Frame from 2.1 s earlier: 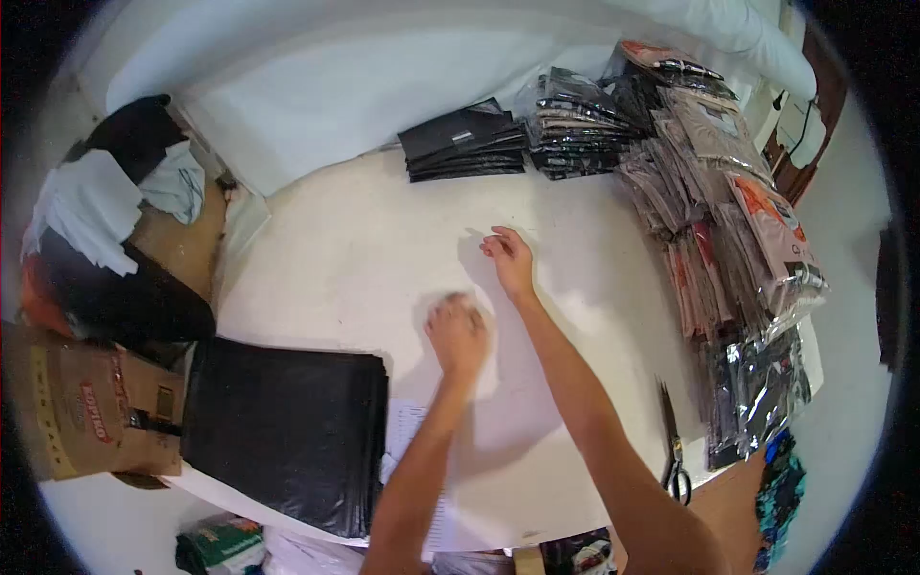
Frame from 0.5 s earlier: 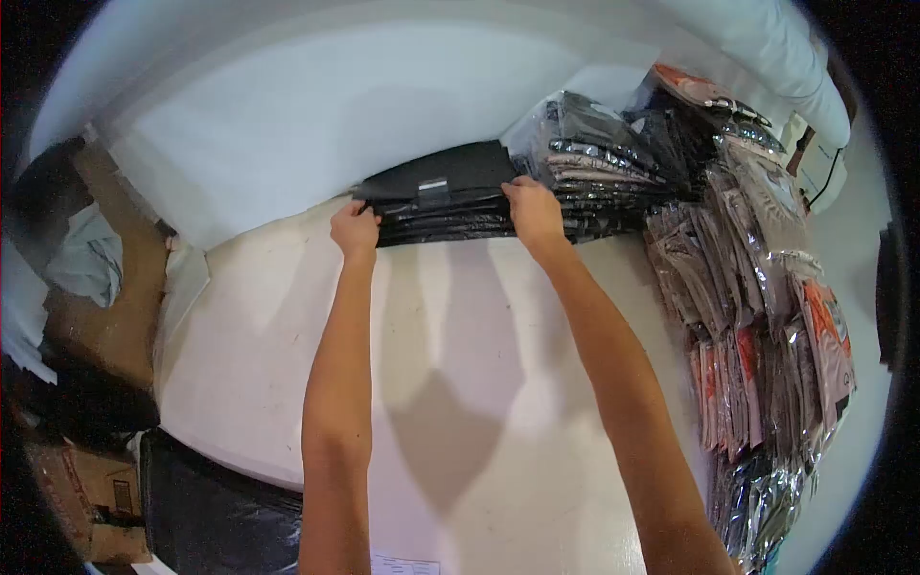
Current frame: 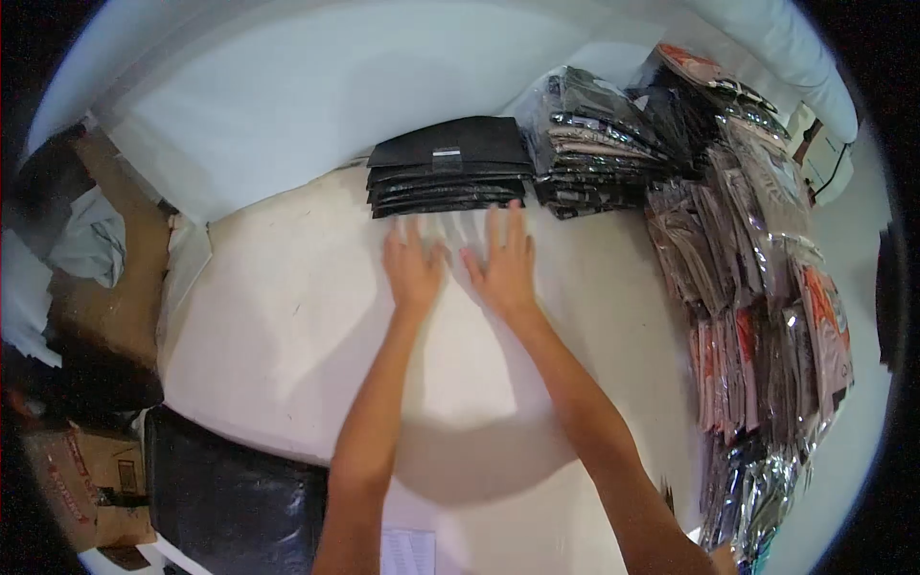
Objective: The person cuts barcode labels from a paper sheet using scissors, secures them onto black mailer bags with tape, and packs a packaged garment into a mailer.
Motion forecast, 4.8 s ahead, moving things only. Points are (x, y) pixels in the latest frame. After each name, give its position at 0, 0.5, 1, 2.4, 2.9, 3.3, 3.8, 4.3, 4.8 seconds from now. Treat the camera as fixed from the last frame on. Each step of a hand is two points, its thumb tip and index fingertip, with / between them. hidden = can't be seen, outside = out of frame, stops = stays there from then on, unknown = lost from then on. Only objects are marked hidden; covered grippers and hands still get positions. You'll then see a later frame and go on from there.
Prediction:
left hand: (430, 238)/(415, 221) (495, 431)/(493, 406) outside outside outside outside outside unknown
right hand: (474, 250)/(498, 209) (503, 453)/(511, 415) (532, 561)/(534, 540) outside outside/(545, 572) outside/(545, 568) outside/(542, 572) outside/(541, 566) outside/(547, 563)

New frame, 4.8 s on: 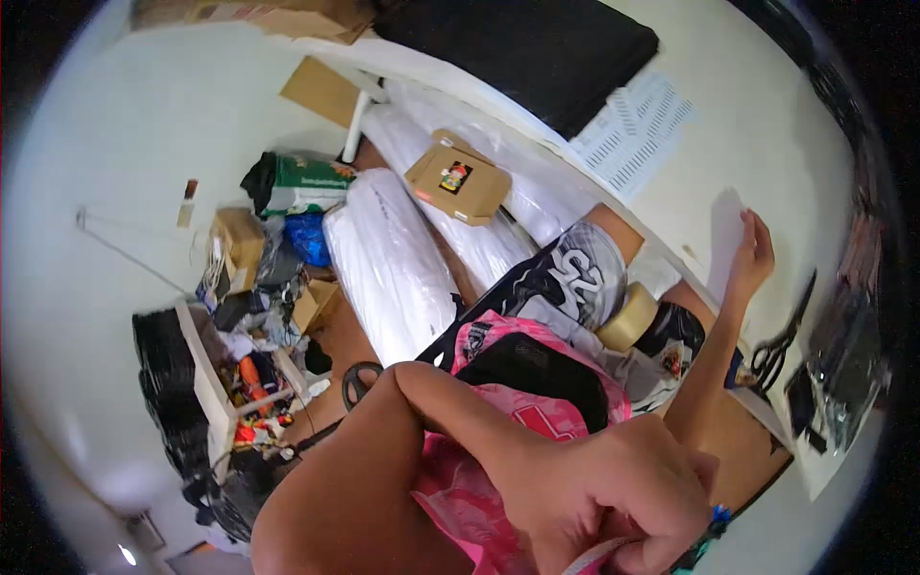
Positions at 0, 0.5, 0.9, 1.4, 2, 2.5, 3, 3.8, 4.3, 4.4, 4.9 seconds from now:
black plastic mailer bag: (532, 50) (532, 50) (532, 50) (532, 50) (532, 50) (532, 50) (532, 50) (532, 50) (526, 25) (528, 22) (640, 95)
left hand: outside/(606, 561) outside outside/(583, 571) outside/(502, 545) (518, 492)/(558, 440) unknown

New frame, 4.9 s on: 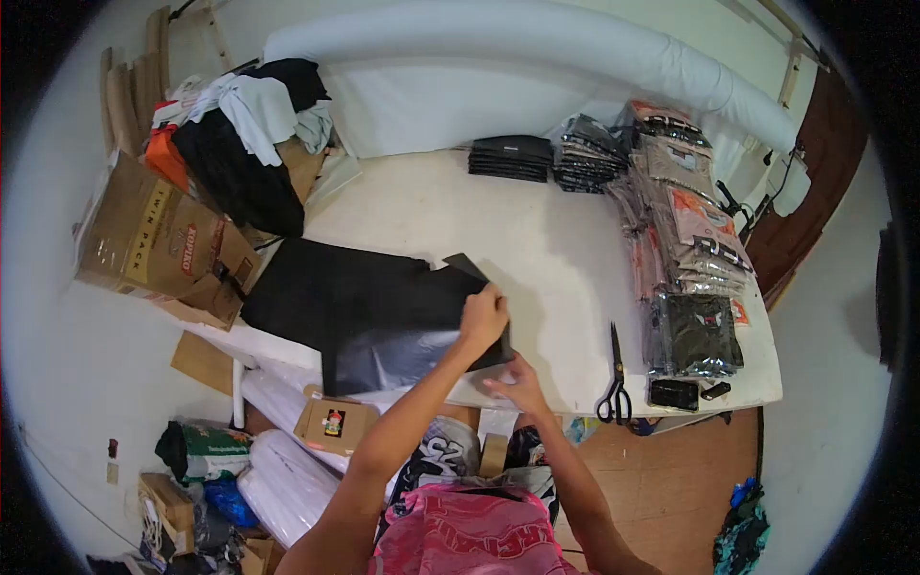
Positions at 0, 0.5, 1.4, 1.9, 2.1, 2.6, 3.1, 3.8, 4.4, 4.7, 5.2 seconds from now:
black plastic mailer bag: (417, 328) (513, 328) (520, 322) (529, 298) (541, 246) (542, 265) (539, 300) stops
left hand: (503, 297)/(497, 298) (454, 344)/(451, 339) (483, 393)/(483, 382) (483, 320)/(485, 313) (495, 195)/(497, 189) (478, 311)/(494, 294) (501, 362)/(492, 332) (526, 376)/(528, 350) (520, 375)/(515, 350) stops
right hand: (493, 366)/(498, 357) (578, 297)/(588, 299) (527, 407)/(532, 394) (565, 328)/(566, 324) (609, 212)/(604, 207) (601, 343)/(600, 327) (567, 383)/(582, 358) (575, 367)/(582, 361) (715, 357)/(716, 373) (717, 358)/(725, 375) (715, 351)/(718, 365)

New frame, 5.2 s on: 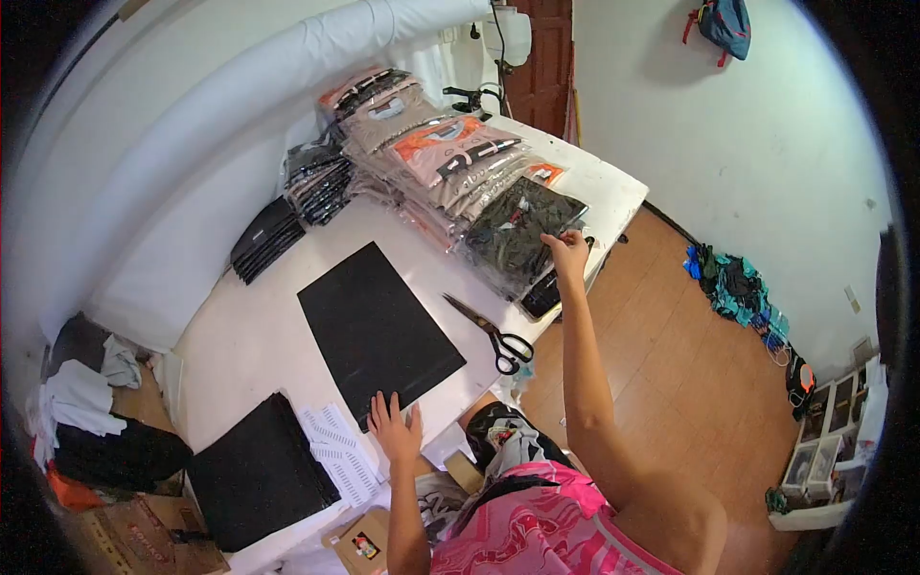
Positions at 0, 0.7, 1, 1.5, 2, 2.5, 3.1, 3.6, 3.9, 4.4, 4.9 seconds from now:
black plastic mailer bag: (379, 333) (385, 334) (380, 330) (375, 323) (379, 324) (384, 332) (391, 334) (395, 335) (401, 335) (387, 346) (384, 341)
olive shirt in clear packaging: (526, 230) (535, 381) (514, 399) (469, 422) (467, 423) (467, 407) (465, 387) (468, 374) hidden hidden hidden
left hand: (415, 408)/(393, 396) (418, 405)/(412, 395) (407, 394)/(406, 392) (399, 376)/(397, 374) (412, 382)/(405, 375) (416, 393)/(415, 387) (429, 393)/(427, 385) (430, 396)/(425, 372) (436, 401)/(433, 375) (429, 410)/(425, 387) (424, 420)/(418, 391)
right hand: (545, 233)/(560, 239) (563, 380)/(551, 379) (532, 402)/(522, 403) (485, 419)/(481, 414) (480, 421)/(476, 417) (473, 404)/(471, 400) (454, 389)/(448, 386) (443, 390)/(435, 385) (444, 387)/(430, 384) (441, 388)/(429, 389) (429, 382)/(419, 384)

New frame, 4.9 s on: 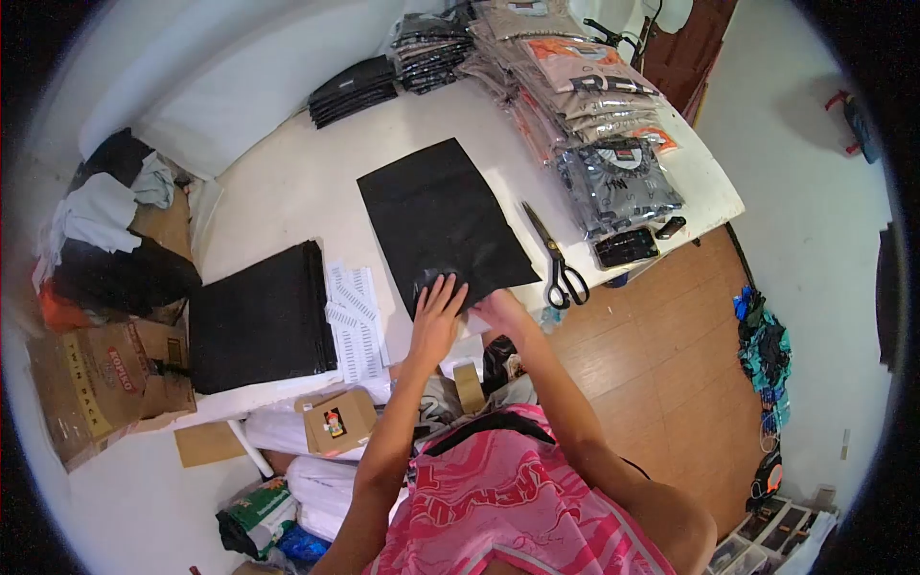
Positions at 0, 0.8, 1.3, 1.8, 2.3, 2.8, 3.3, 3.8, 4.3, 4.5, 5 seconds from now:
black plastic mailer bag: (443, 226) (435, 231) (444, 229) (394, 136) (412, 147) (429, 220) (430, 228) stops
left hand: (457, 318)/(465, 286) (401, 325)/(408, 295) (344, 235)/(343, 221) (264, 119)/(269, 112) (260, 73)/(265, 72) (411, 219)/(405, 198) (431, 261)/(420, 241) (426, 261)/(407, 243) (418, 260)/(402, 239) (439, 258)/(431, 235) (414, 255)/(396, 241)
right hand: (476, 283)/(464, 281) (539, 272)/(533, 256) (544, 181)/(541, 172) (519, 49)/(512, 36) (531, 13)/outside (445, 216)/(435, 197) (439, 263)/(439, 234) (439, 260)/(441, 231) (466, 235)/(468, 214) (441, 255)/(441, 230) (461, 239)/(475, 216)

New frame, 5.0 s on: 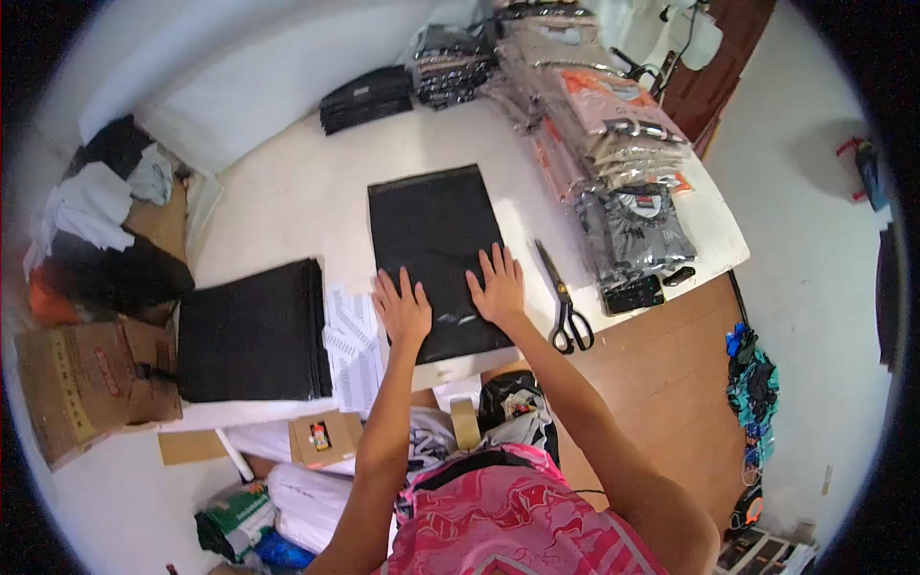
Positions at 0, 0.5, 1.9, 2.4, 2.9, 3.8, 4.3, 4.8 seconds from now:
black plastic mailer bag: (438, 262) (444, 269) (443, 272) (444, 279) (445, 284) (449, 307) stops
left hand: (420, 286)/(402, 269) (385, 239)/(380, 240) (347, 215)/(359, 206) (349, 223)/(360, 217) (367, 249)/(360, 226) (368, 281)/(366, 265) (392, 340)/(386, 333) (383, 330)/(379, 327)
right hand: (471, 275)/(487, 251) (478, 219)/(485, 219) (514, 185)/(501, 182) (515, 201)/(505, 199) (510, 204)/(509, 196) (519, 249)/(517, 241) (528, 317)/(529, 307) (525, 314)/(528, 317)

